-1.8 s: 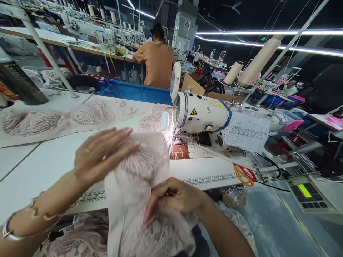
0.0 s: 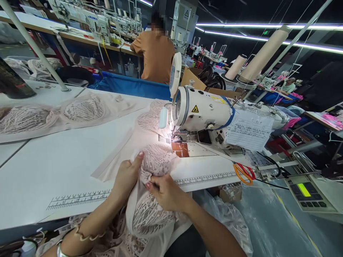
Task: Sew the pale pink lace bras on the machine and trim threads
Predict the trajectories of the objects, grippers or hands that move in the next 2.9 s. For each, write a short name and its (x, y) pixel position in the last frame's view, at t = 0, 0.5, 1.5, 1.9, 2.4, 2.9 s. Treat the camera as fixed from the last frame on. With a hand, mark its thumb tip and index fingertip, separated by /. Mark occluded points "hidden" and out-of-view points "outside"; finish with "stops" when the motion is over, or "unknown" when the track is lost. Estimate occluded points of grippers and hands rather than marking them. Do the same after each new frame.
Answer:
pale pink lace bra: (150, 178) (145, 179) (180, 168) (178, 165) (177, 170) (176, 169)
small black thread snips: (155, 186) (147, 183) (190, 156) (181, 145) (179, 150) hidden
left hand: (147, 149)/(134, 169) (142, 154)/(127, 174) (175, 168)/(181, 155) (172, 154)/(178, 154) (174, 159)/(171, 152) (173, 161)/(168, 157)
right hand: (145, 187)/(159, 192) (142, 185)/(153, 190) (191, 155)/(193, 161) (178, 145)/(179, 148) (179, 149)/(178, 149) (178, 149)/(173, 143)

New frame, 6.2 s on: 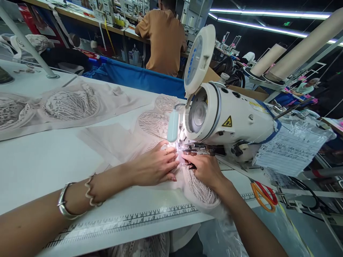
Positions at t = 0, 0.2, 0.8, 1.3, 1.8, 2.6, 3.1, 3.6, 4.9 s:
pale pink lace bra: (181, 177) (181, 175) (182, 170) (183, 172) (184, 170) (181, 162) (181, 158) stops
pale pink lace bra: (155, 119) (155, 119) (155, 119) (155, 119) (155, 119) (155, 119) (153, 110) (115, 90) outside
small black thread snips: (190, 166) (190, 164) (192, 164) (199, 177) (197, 173) (194, 165) (205, 159) (171, 189) hidden
left hand: (179, 177)/(177, 168) (178, 176)/(178, 168) (177, 172)/(180, 164) (179, 174)/(180, 166) (181, 173)/(181, 165) (178, 164)/(177, 157) (152, 115)/(152, 110) (81, 52)/(108, 58) unknown
right hand: (195, 165)/(181, 155) (195, 163)/(181, 152) (196, 157)/(182, 155) (204, 171)/(185, 164) (203, 170)/(184, 161) (198, 163)/(183, 155) (203, 155)/(199, 149) (159, 185)/(157, 205) (134, 203)/(153, 211)

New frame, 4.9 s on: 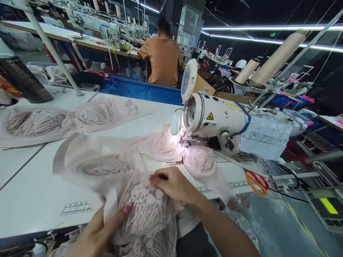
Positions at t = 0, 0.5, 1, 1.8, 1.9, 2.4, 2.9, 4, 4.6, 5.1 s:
pale pink lace bra: (129, 193) (145, 247) outside outside hidden outside outside outside outside outside
small black thread snips: hidden (184, 244) (211, 232) outside outside outside outside (231, 249) (224, 233) outside
right hand: (151, 174)/(163, 185) (171, 248)/outside outside/(208, 254) outside outside outside outside (213, 247)/(215, 252) (207, 224)/(207, 229) outside

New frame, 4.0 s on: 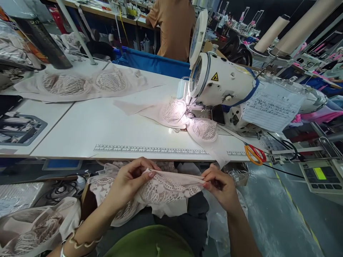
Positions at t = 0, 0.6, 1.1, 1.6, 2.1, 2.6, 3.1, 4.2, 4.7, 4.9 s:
pale pink lace bra: (158, 191) (160, 189) (178, 207) (179, 202) (182, 198) (185, 201) (179, 199) (178, 196) (206, 220) (210, 210)
small black thread snips: (217, 184) (213, 177) (208, 188) (213, 185) (220, 179) (214, 184) hidden (203, 194) (312, 243) (245, 208)
left hand: (156, 170)/(154, 174) (155, 171)/(154, 172) (183, 204)/(185, 188) (187, 183)/(180, 194) (188, 183)/(180, 194) (198, 188)/(197, 184) (199, 177)/(197, 183) (193, 172)/(192, 177) (190, 220)/(182, 228) (180, 229)/(178, 222)
right hand: (203, 181)/(204, 187) (201, 170)/(200, 174) (194, 189)/(198, 194) (196, 191)/(200, 186) (203, 178)/(209, 182) (197, 184)/(204, 181) (211, 171)/(202, 181) (195, 199)/(204, 204) outside/(229, 233) unknown

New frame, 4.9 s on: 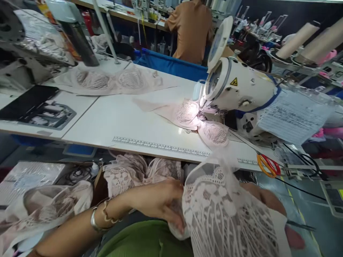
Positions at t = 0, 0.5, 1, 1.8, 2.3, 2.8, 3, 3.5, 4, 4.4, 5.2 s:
pale pink lace bra: (217, 214) (154, 190) (156, 185) stops
small black thread snips: (255, 218) (189, 175) (203, 173) (210, 126) (207, 129) (207, 128) (206, 126) (207, 126) (208, 127) (208, 129) (206, 130)
left hand: (190, 224)/(186, 218) (144, 186)/(139, 188) (183, 149)/(183, 149) (190, 124)/(194, 128) (188, 119)/(194, 123) (191, 116)/(195, 120) (190, 115)/(193, 120) (194, 131)/(198, 124) (193, 130)/(199, 124) (193, 131)/(199, 124) (190, 126)/(198, 122)

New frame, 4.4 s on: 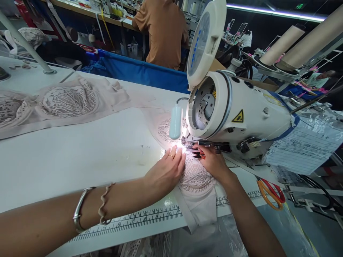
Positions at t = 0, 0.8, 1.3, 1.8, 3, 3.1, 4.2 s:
pale pink lace bra: (183, 153) (182, 156) (176, 160) (175, 167) (171, 159) (171, 158) hidden
small black thread snips: (197, 156) (195, 160) (194, 160) (193, 160) (195, 165) (196, 165) (206, 167)
left hand: (178, 168)/(185, 154) (173, 161)/(184, 151) (174, 153)/(181, 152) (179, 155)/(184, 156) (178, 152)/(175, 154) (179, 152)/(174, 154) unknown
right hand: (200, 154)/(192, 147) (203, 157)/(185, 150) (203, 156)/(186, 150) (202, 158)/(184, 151) (201, 157)/(184, 156) (201, 157)/(184, 157) (205, 164)/(194, 163)

